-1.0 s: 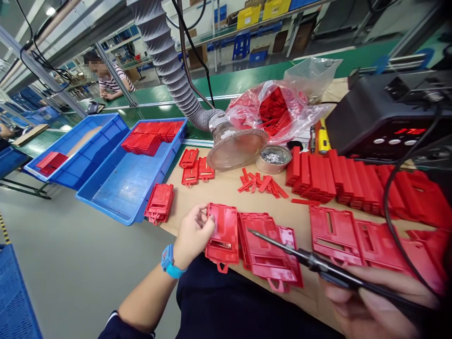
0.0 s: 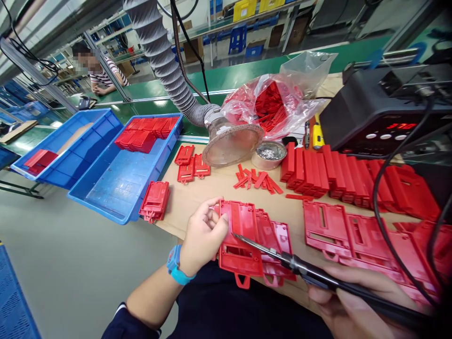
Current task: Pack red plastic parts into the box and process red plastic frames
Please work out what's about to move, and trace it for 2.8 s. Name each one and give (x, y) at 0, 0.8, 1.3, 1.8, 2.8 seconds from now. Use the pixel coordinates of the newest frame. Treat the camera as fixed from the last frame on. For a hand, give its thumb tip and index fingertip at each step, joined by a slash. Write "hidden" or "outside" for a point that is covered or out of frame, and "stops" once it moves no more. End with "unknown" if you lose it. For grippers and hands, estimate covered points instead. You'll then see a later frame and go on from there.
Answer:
soldering iron: (314, 274) (322, 275) (320, 274) (323, 269) (330, 258)
red plastic frame: (239, 239) (238, 237) (238, 237) (239, 238) (247, 247)
left hand: (227, 215)/(220, 199) (225, 213)/(220, 198) (226, 214)/(219, 198) (228, 215)/(221, 200) (232, 224)/(228, 206)
right hand: (330, 284)/(329, 272) (341, 283)/(339, 274) (335, 282)/(333, 271) unknown

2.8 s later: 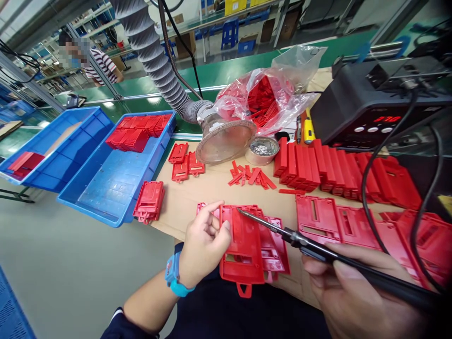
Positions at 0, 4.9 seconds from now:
red plastic frame: (241, 245) (145, 198)
left hand: (226, 223)/(222, 204) (201, 219)/(198, 220)

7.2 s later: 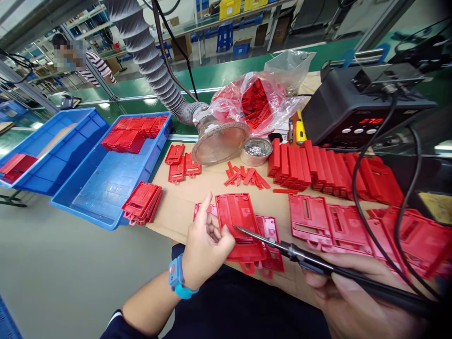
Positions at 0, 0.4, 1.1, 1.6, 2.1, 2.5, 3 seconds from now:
soldering iron: (315, 263) (312, 264) (319, 265) (323, 265) (321, 263) (325, 248) (320, 245)
red plastic frame: (239, 228) (238, 228) (237, 227) (237, 227) (237, 227) (243, 234) (245, 235)
left hand: (225, 229)/(205, 193) (224, 229)/(205, 193) (224, 229)/(207, 194) (224, 228)/(207, 193) (224, 229)/(207, 193) (226, 235)/(214, 198) (227, 236)/(216, 200)
right hand: (322, 262)/(324, 261) (318, 263)/(322, 263) (326, 266)/(331, 262) (333, 268)/(336, 268) (331, 266)/(336, 265) (331, 249)/(332, 247) (323, 245)/(329, 240)

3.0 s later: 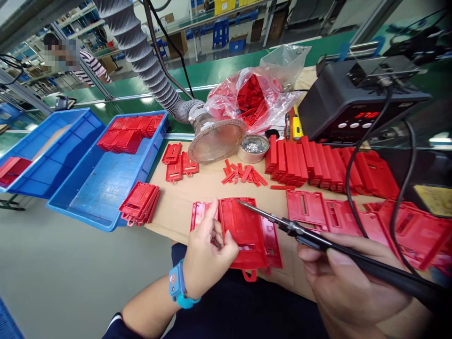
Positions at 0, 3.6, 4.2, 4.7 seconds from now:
soldering iron: (316, 241) (312, 258) (308, 256) (315, 257)
red plastic frame: (242, 234) (163, 210) stops
left hand: (225, 235)/(213, 199) (227, 220)/(215, 195) (225, 220)/(214, 194) (224, 217)/(213, 194)
right hand: (319, 241)/(325, 236) (319, 255)/(319, 253) (317, 258)/(318, 252) (325, 255)/(329, 253)

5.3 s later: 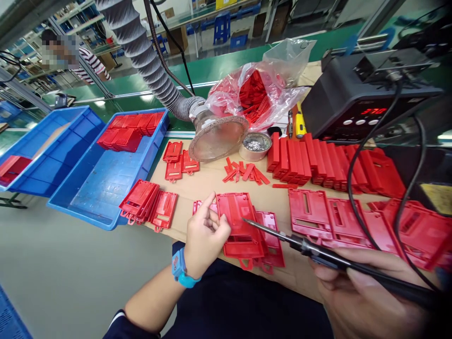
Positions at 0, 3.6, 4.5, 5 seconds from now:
red plastic frame: (239, 226) (161, 207) stops
red plastic frame: hidden (208, 223) (224, 226) (223, 224)
left hand: (224, 218)/(212, 193) (197, 213)/(195, 207) (211, 214)/(202, 194) (209, 213)/(200, 194)

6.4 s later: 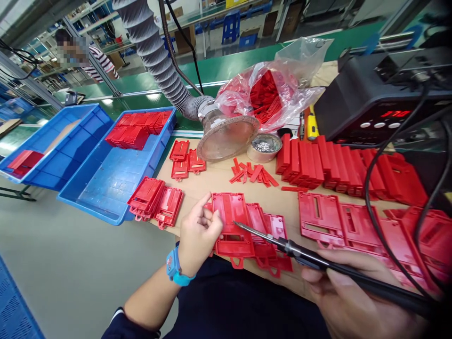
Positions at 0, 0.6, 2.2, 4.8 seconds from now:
soldering iron: (312, 259) (321, 257) (320, 246) (301, 258)
red plastic frame: (232, 225) (235, 226) (243, 233) (168, 203)
left hand: (218, 214)/(209, 193) (220, 215)/(212, 193) (225, 222)/(219, 197) (212, 219)/(206, 202)
right hand: (316, 259)/(323, 258) (325, 255)/(330, 255) (324, 243)/(324, 242) (304, 255)/(307, 254)

